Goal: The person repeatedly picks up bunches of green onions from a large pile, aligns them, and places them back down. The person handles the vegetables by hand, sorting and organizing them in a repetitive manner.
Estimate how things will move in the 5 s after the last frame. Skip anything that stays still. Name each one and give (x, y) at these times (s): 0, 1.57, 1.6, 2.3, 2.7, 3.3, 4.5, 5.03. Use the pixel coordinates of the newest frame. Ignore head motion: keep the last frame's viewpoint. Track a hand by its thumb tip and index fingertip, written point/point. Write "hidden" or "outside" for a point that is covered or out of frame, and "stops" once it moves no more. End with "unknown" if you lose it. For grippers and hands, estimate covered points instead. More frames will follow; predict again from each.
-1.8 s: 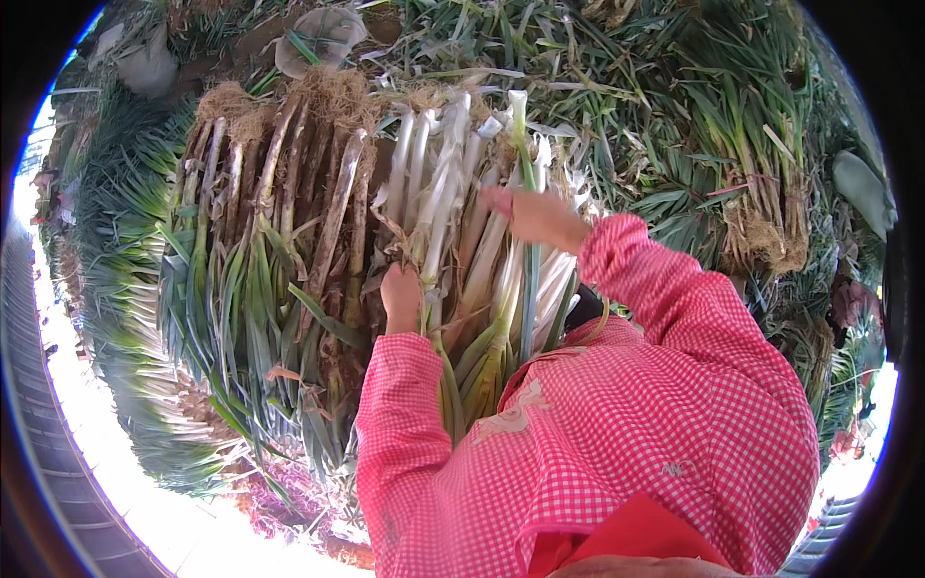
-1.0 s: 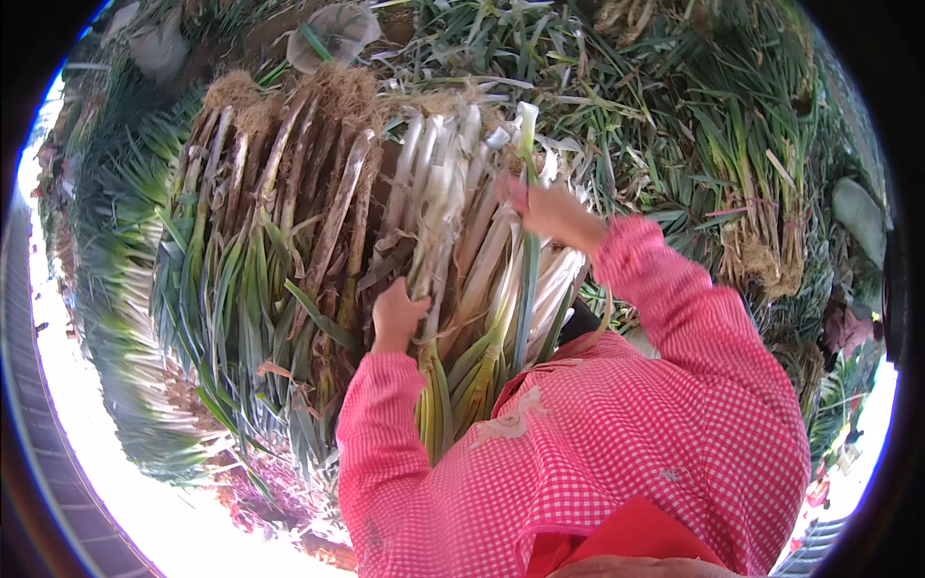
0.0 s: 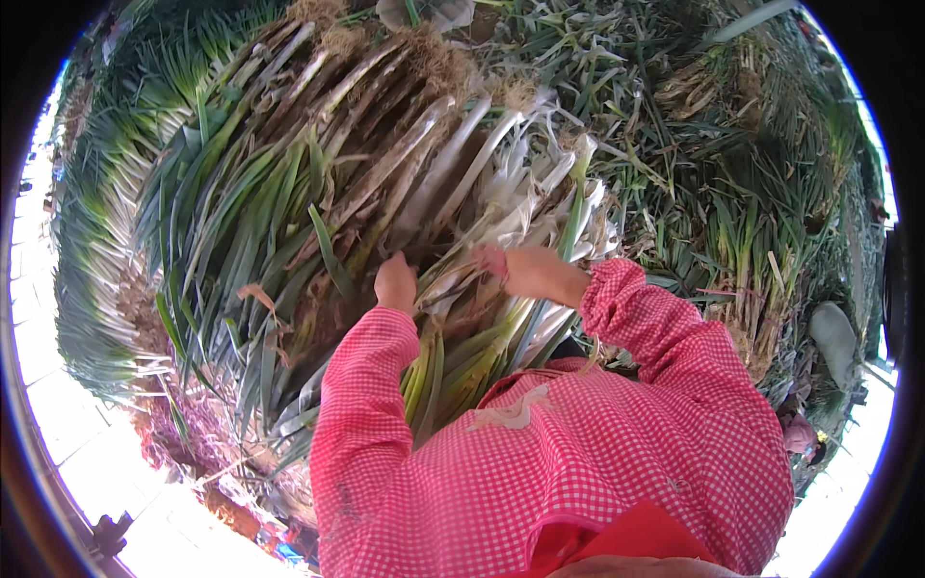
knife with pink handle: (486, 257) (525, 310) (520, 312) (508, 228) (534, 174) (530, 198) (537, 292) (542, 255)
green onion: (428, 289) (458, 254) (453, 257) (447, 250) (454, 258) (413, 265) hidden hidden
green onion: (402, 231) (402, 231) (402, 231) (402, 231) (402, 231) (402, 231) (466, 205) (448, 199)
left hand: (411, 262)/(407, 264) (465, 267)/(456, 253) (460, 272)/(453, 258) (445, 266)/(440, 259) (450, 286)/(435, 281) (398, 288)/(385, 273) (453, 229)/(437, 229) (438, 216)/(428, 223)
right hand: (526, 278)/(501, 257) (554, 334)/(555, 314) (549, 333)/(547, 314) (531, 269)/(527, 255) (550, 208)/(543, 203) (549, 233)/(548, 232) (561, 339)/(565, 316) (558, 288)/(539, 265)

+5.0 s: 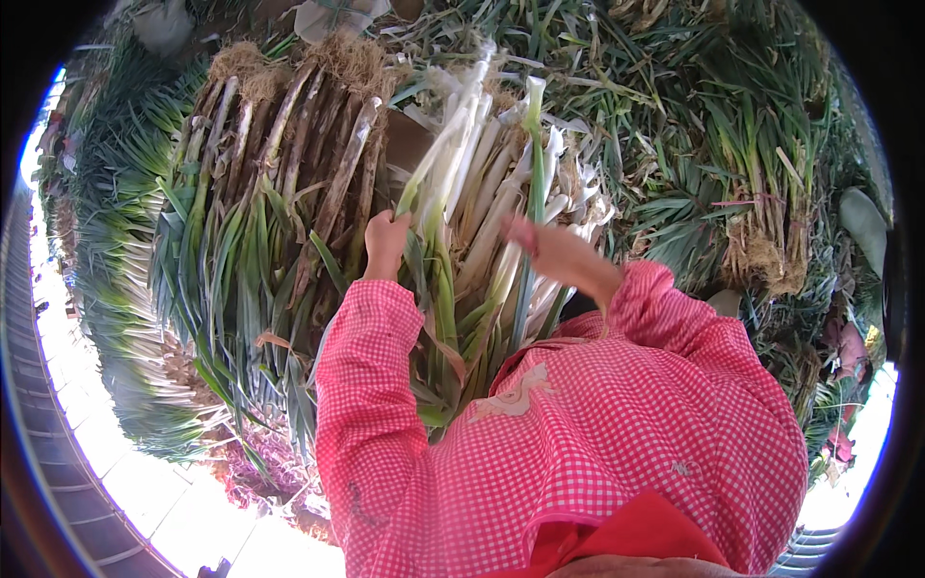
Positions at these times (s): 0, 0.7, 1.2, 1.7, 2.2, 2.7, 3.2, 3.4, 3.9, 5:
knife with pink handle: (512, 227) (519, 155) (497, 199) (451, 223) (469, 226) (455, 180) (498, 261) (514, 254) (521, 186) (491, 212)
green onion: (410, 195) (424, 208) (397, 216) (397, 209) (398, 247) (392, 244) hidden hidden hidden hidden
green onion: (318, 238) (318, 238) (318, 238) (318, 238) (318, 238) (301, 257) (341, 273) (405, 227) (470, 244) (453, 249)
left hand: (406, 214)/(402, 223) (415, 239)/(403, 233) (489, 250)/(479, 241) (394, 235)/(375, 227) (377, 325)/(363, 320) (330, 254)/(312, 247) (365, 299)/(337, 285) (410, 247)/(388, 225) (443, 258)/(436, 241) (449, 256)/(439, 248)
right hand: (536, 256)/(512, 237) (534, 195)/(535, 186) (531, 212)/(506, 198) (494, 236)/(457, 214) (501, 244)/(492, 231) (483, 203)/(484, 196) (536, 293)/(532, 270) (549, 289)/(550, 268) (545, 231)/(518, 208) (519, 249)/(520, 236)

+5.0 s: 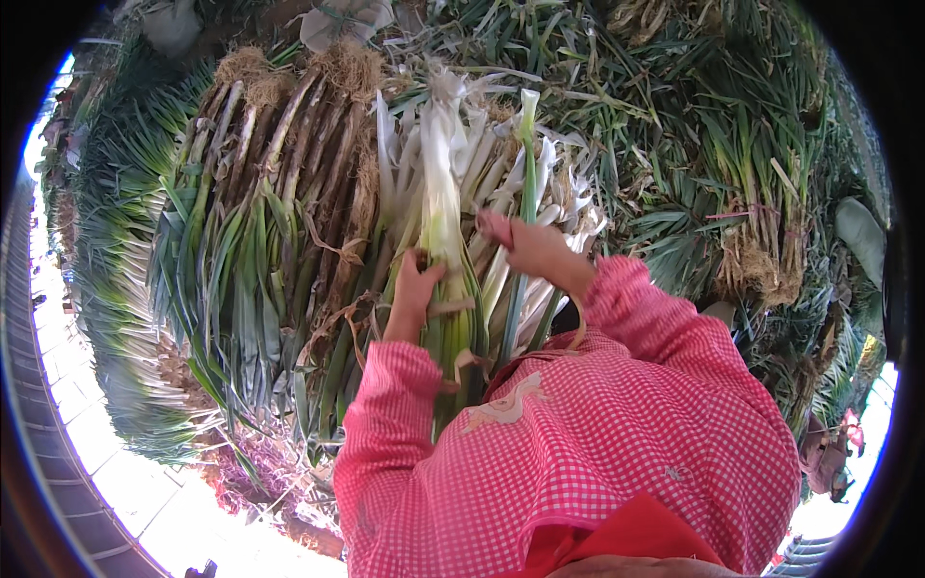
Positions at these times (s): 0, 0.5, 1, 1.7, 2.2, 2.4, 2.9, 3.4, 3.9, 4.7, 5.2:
knife with pink handle: (484, 220) (456, 172) (492, 258) (496, 273) (501, 344) (504, 349) (504, 350) (513, 332) (488, 286) (491, 244) (509, 291)
green onion: (444, 253) (443, 292) (437, 302) (430, 292) (421, 309) (422, 314) (428, 318) (432, 323) (397, 363) (369, 331) (369, 331)
green onion: (341, 282) (341, 282) (341, 282) (341, 282) (341, 282) (341, 282) (341, 282) (341, 282) (341, 282) (328, 304) (333, 249)
left hand: (442, 264)/(433, 256) (430, 310)/(435, 304) (404, 297)/(407, 290) (461, 313)/(429, 298) (438, 328)/(410, 296) (435, 328)/(405, 295) (439, 327)/(403, 293) (439, 331)/(406, 295) (416, 388)/(398, 351) (328, 325)/(318, 320) (344, 240)/(341, 246)
right hand: (511, 256)/(512, 244) (488, 199)/(465, 178) (524, 298)/(522, 275) (529, 319)/(521, 296) (536, 368)/(534, 337) (541, 367)/(538, 337) (542, 362)/(544, 340) (548, 357)/(546, 331) (528, 318)/(525, 294) (520, 273)/(518, 251) (543, 321)/(544, 298)

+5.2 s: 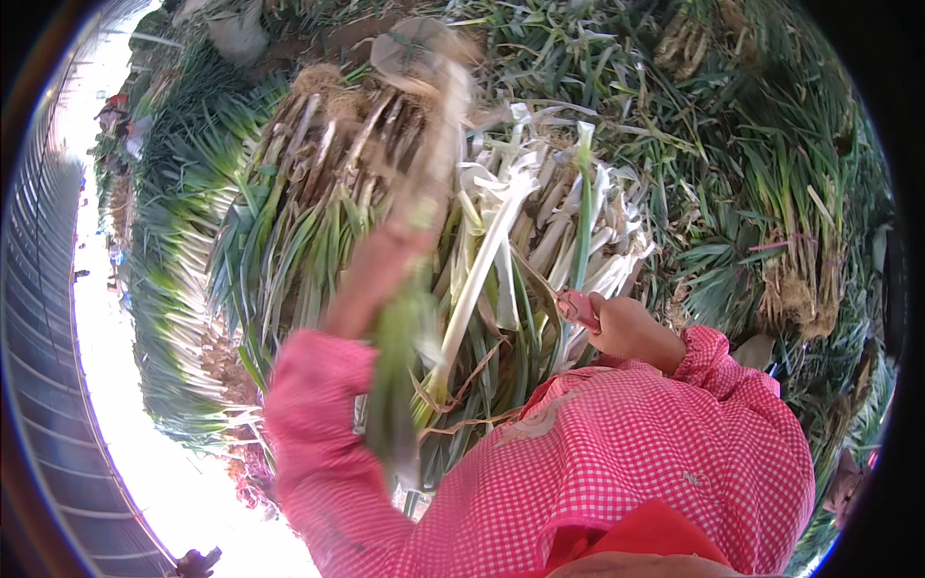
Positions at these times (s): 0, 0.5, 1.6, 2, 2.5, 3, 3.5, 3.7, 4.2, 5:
knife with pink handle: (564, 302) (572, 252) (546, 230) (563, 198) (577, 265) (586, 277) (579, 292) (576, 292) (541, 334) (504, 214)
green onion: (412, 246) (500, 287) (509, 302) (501, 340) (465, 326) (465, 326) (465, 326) (465, 326) hidden hidden
green onion: hidden hidden hidden hidden (403, 283) (401, 291) (435, 310) (439, 337) (482, 298) (481, 304)
left hand: (424, 238)/(418, 245) (493, 267)/(489, 280) (498, 326)/(503, 320) (494, 372)/(490, 367) (424, 288)/(419, 283) (407, 309)/(393, 309) (440, 332)/(431, 332) (430, 347)/(443, 336) (477, 321)/(474, 313) (476, 315)/(473, 311)
right hand: (593, 331)/(595, 311) (598, 288)/(573, 266) (579, 256)/(549, 232) (576, 224)/(569, 209) (599, 292)/(596, 273) (603, 312)/(607, 295) (602, 322)/(604, 304) (601, 323)/(603, 308) (572, 354)/(569, 332) (530, 233)/(510, 213)

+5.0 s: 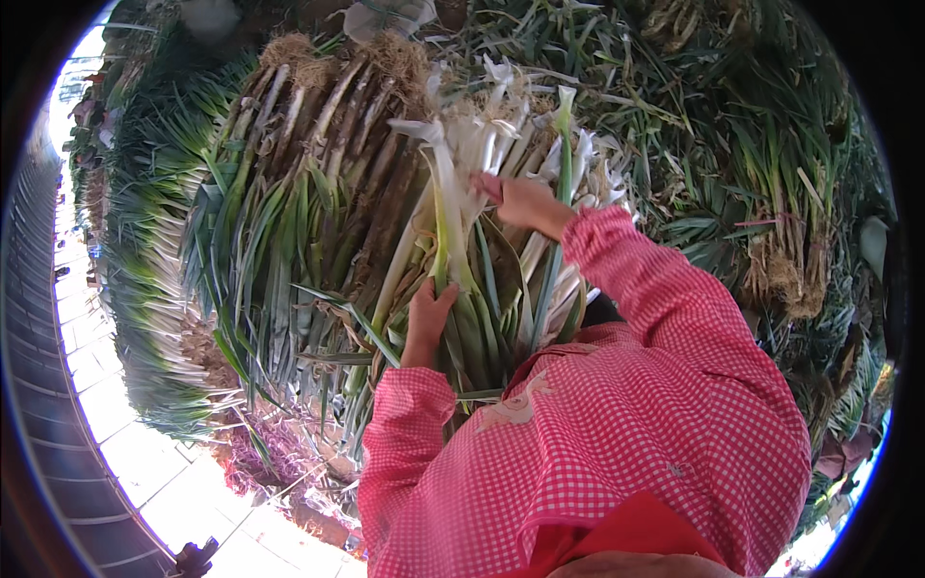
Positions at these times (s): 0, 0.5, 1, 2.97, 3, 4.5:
knife with pink handle: (480, 181) (485, 157) (531, 300) (552, 283) (550, 282) (547, 292)
green onion: (457, 275) (461, 273) (467, 261) (429, 268) stops
green onion: hidden hidden hidden (453, 192) (465, 214) (470, 272)
left hand: (452, 287)/(448, 282) (439, 273)/(448, 264) (456, 271)/(458, 265) (433, 214)/(419, 210) (471, 228)/(452, 221) (481, 275)/(465, 274)
right hand: (507, 199)/(486, 179) (504, 181)/(490, 163) (559, 328)/(559, 307) (575, 315)/(576, 294) (575, 318)/(577, 297) (571, 322)/(573, 306)

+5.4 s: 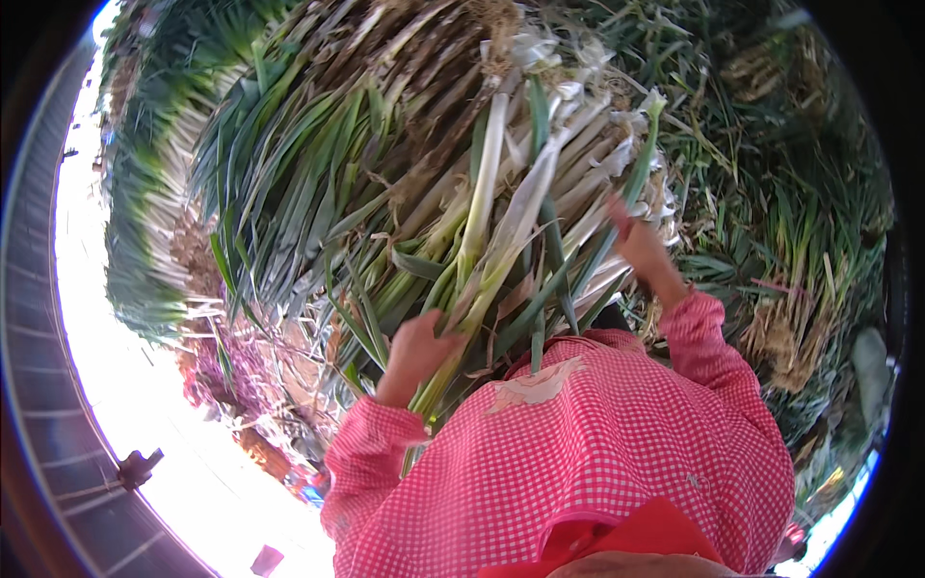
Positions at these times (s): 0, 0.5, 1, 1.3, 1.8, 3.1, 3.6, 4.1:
knife with pink handle: (616, 210) (612, 249) (603, 252) (594, 282) (569, 250) (560, 304) (593, 155) (614, 188)
green onion: (484, 289) (509, 277) stops
green onion: hidden (414, 191) (311, 88) (486, 203) (491, 203) (484, 209) (488, 208) (439, 255)
left hand: (461, 334)/(441, 324) (412, 202)/(404, 192) (325, 116)/(308, 111) (511, 198)/(491, 189) (503, 200)/(491, 201) (497, 213)/(490, 211) (496, 213)/(494, 211) (391, 196)/(379, 200)
right hand: (616, 240)/(616, 220) (621, 290)/(630, 275) (612, 293)/(618, 273) (607, 320)/(611, 298) (591, 276)/(596, 259) (584, 341)/(587, 322) (605, 202)/(592, 167) (624, 222)/(627, 208)

